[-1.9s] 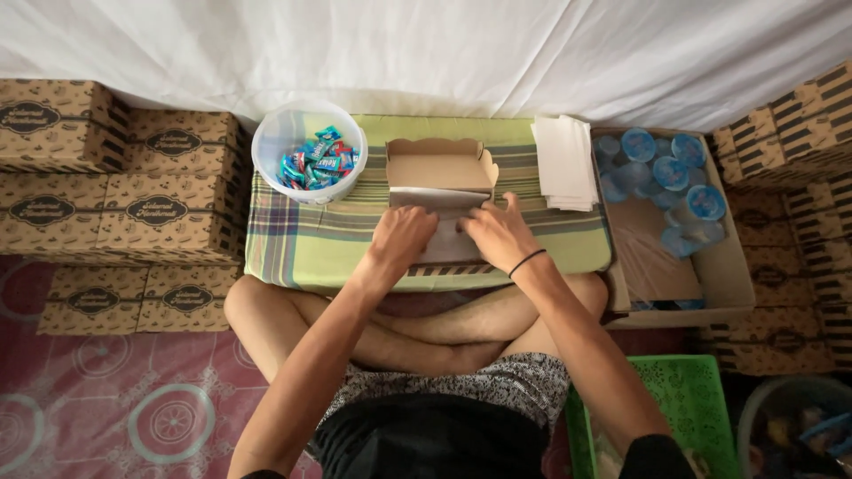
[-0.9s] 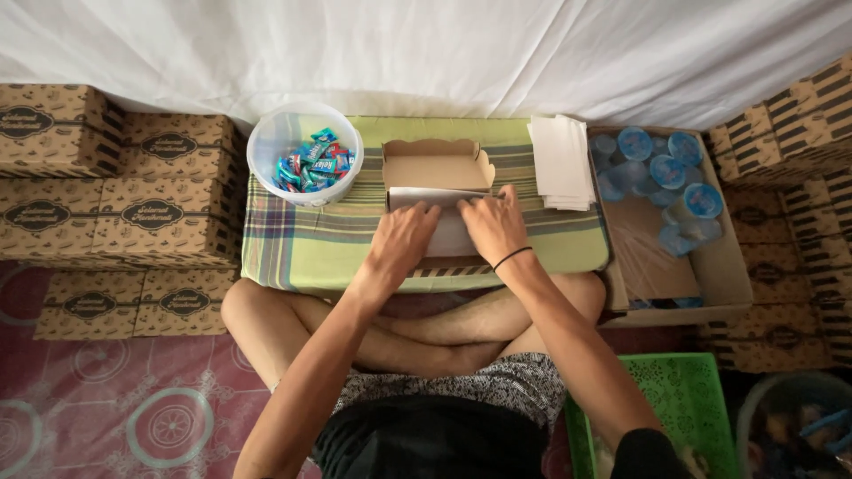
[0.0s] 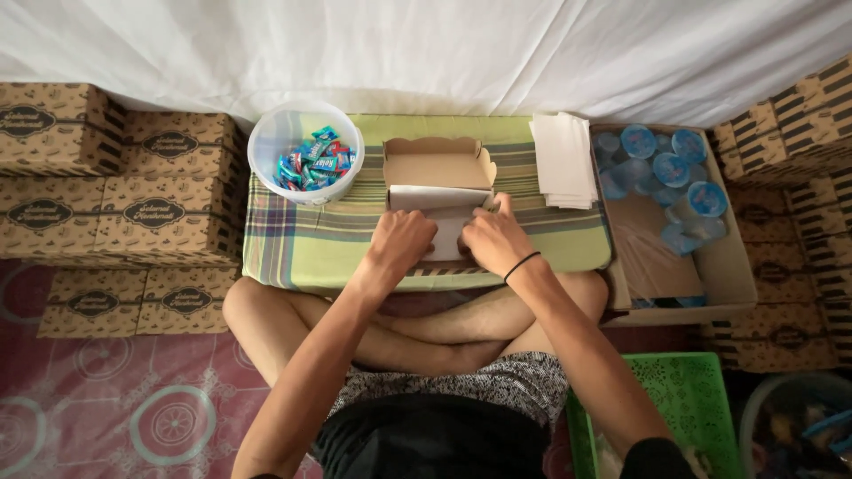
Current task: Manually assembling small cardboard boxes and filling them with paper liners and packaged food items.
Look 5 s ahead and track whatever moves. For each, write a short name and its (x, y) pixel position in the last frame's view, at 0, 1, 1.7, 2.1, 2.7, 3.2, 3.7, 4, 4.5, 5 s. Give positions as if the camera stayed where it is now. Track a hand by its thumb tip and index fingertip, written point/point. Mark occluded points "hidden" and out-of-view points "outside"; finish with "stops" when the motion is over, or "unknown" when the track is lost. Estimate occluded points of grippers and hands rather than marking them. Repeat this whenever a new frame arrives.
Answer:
left hand: (427, 249)/(416, 241) (416, 235)/(417, 241) (405, 234)/(409, 246) (409, 236)/(407, 247) (418, 234)/(417, 248) (421, 231)/(425, 244) (412, 243)/(417, 251) (407, 246)/(414, 247) (407, 242)/(416, 240) (411, 240)/(416, 240)
right hand: (476, 234)/(477, 245) (475, 227)/(479, 239) (463, 242)/(468, 251) (472, 249)/(475, 250) (467, 266)/(472, 262) (467, 256)/(467, 256) (468, 245)/(460, 244) (466, 246)/(454, 241) (468, 251)/(461, 239) (470, 266)/(459, 237)

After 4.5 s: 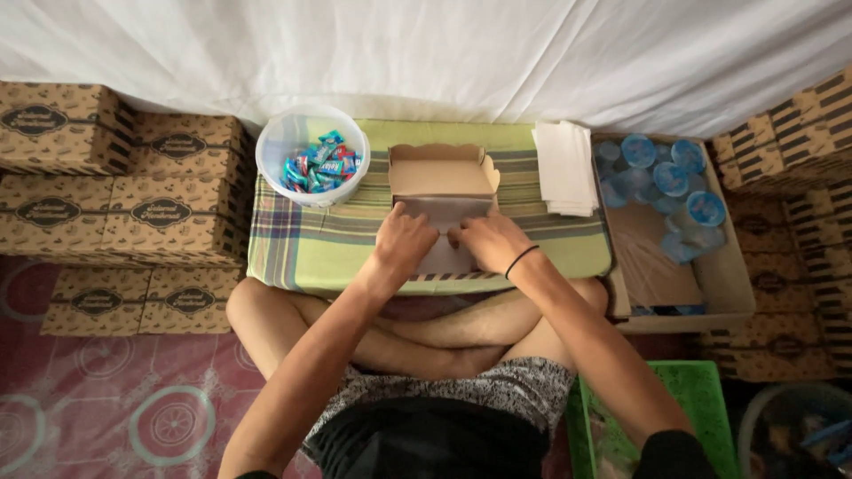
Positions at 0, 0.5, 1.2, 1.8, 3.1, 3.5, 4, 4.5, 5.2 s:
left hand: (413, 244)/(422, 242) (417, 242)/(422, 242) (422, 258)/(424, 229) (424, 267)/(414, 228) (411, 240)/(415, 227) (409, 243)/(414, 228) (405, 250)/(414, 228) (409, 253)/(416, 229) (420, 268)/(428, 237)
right hand: (472, 254)/(466, 242) (475, 268)/(464, 240) (457, 245)/(460, 224) (468, 237)/(472, 226) (479, 236)/(470, 229) (476, 243)/(471, 229) (474, 233)/(470, 229) (474, 235)/(466, 231) (464, 241)/(462, 240)

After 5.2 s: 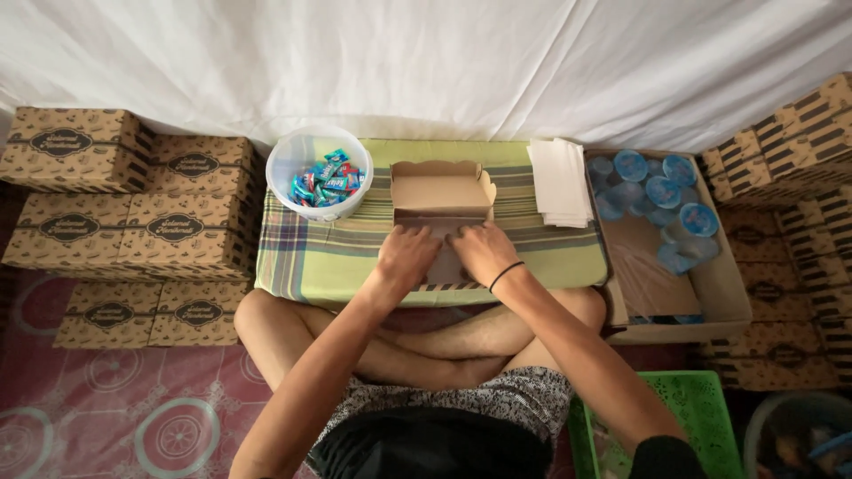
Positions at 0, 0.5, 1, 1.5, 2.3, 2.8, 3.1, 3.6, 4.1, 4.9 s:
left hand: (421, 278)/(428, 247) (417, 278)/(426, 246) (413, 280)/(427, 247) (421, 270)/(432, 242) (419, 276)/(426, 239) (418, 273)/(423, 237) (424, 252)/(423, 240) (426, 255)/(436, 235) (405, 277)/(394, 234) (413, 285)/(395, 238)
right hand: (463, 250)/(461, 248) (467, 263)/(462, 250) (467, 268)/(466, 253) (474, 273)/(465, 245) (479, 258)/(464, 237) (479, 249)/(463, 236) (482, 259)/(462, 238) (472, 253)/(464, 232) (501, 242)/(494, 229) (635, 193)/(631, 182)

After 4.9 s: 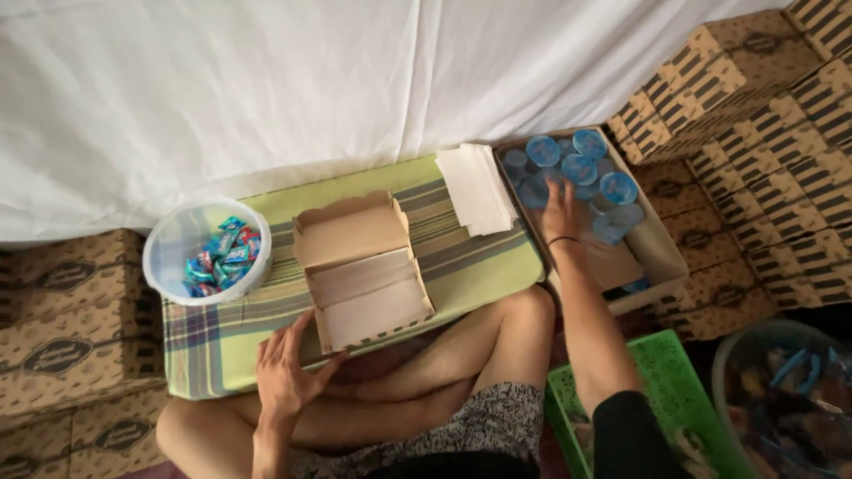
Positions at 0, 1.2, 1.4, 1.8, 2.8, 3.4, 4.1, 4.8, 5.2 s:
clear water cup with blue lid: (535, 194) (385, 370) (363, 394) (363, 384) (379, 376) (373, 375) (364, 376) (361, 394) (350, 343)
left hand: (343, 353)/(310, 310) (392, 417)/(345, 339) (353, 391)/(325, 342) (323, 377)/(325, 328) (373, 407)/(353, 350) (381, 395)/(326, 337) (347, 382)/(331, 338) (340, 392)/(340, 353) (344, 329)/(336, 302)
right hand: (551, 191)/(545, 181) (439, 368)/(413, 351) (383, 426)/(394, 376) (368, 419)/(405, 351) (416, 383)/(416, 333) (379, 421)/(403, 344) (393, 380)/(415, 329) (397, 391)/(373, 395) (354, 336)/(356, 290)

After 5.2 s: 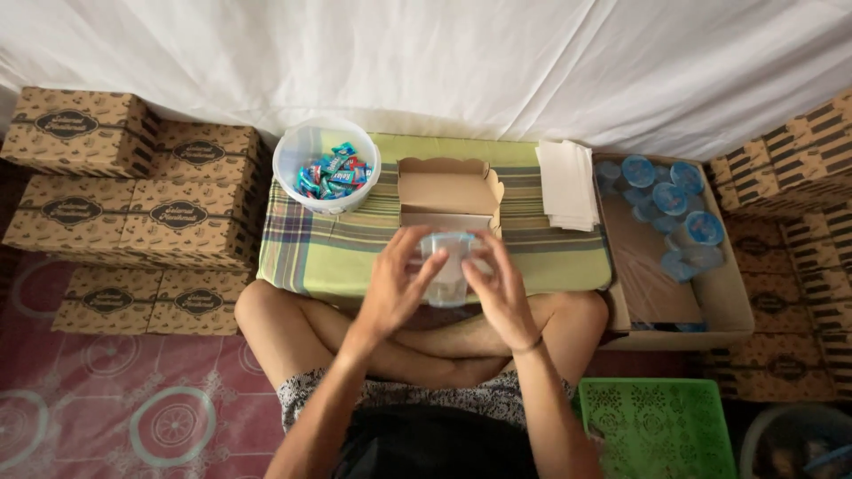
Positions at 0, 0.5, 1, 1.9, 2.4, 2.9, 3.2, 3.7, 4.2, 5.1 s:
clear water cup with blue lid: (449, 267) (431, 246) (424, 251) stops
thin clear straw: hidden hidden hidden hidden hidden (656, 289) (651, 262) (478, 261) (456, 270) (449, 266)
left hand: (449, 253)/(442, 231) (427, 221)/(424, 219) (416, 226)/(410, 229) (421, 228)/(416, 226) (363, 235)/(369, 222) (363, 246)/(380, 250) (363, 247)/(381, 253) (457, 264)/(456, 246) (428, 276)/(425, 265) (411, 263)/(410, 275)
right hand: (452, 264)/(459, 228) (439, 248)/(450, 219) (428, 249)/(441, 229) (459, 238)/(465, 218) (668, 294)/(668, 289) (667, 294)/(662, 298) (663, 275)/(665, 279) (510, 273)/(502, 262) (488, 274)/(485, 265) (484, 268)/(484, 266)

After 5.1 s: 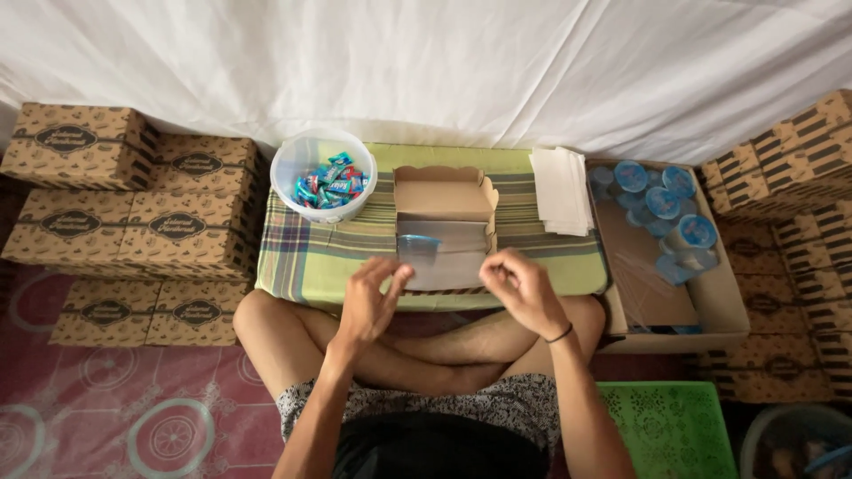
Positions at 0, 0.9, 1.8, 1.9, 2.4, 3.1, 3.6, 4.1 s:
thin clear straw: (446, 271) (459, 221) hidden hidden hidden hidden hidden hidden
pastry in clear and blue wrapper: hidden hidden hidden hidden (828, 459) (816, 475) (821, 466) (840, 430)
left hand: (409, 268)/(407, 281) (385, 253)/(381, 254) (418, 304)/(410, 244) (418, 301)/(408, 239) (416, 298)/(402, 243) (418, 300)/(404, 241) (421, 298)/(406, 239) (428, 299)/(417, 241)
right hand: (481, 273)/(480, 270) (480, 230)/(474, 219) (523, 262)/(521, 243) (542, 281)/(547, 259) (786, 425)/(804, 422) (814, 460)/(834, 456) (829, 453)/(832, 470) (832, 439)/outside

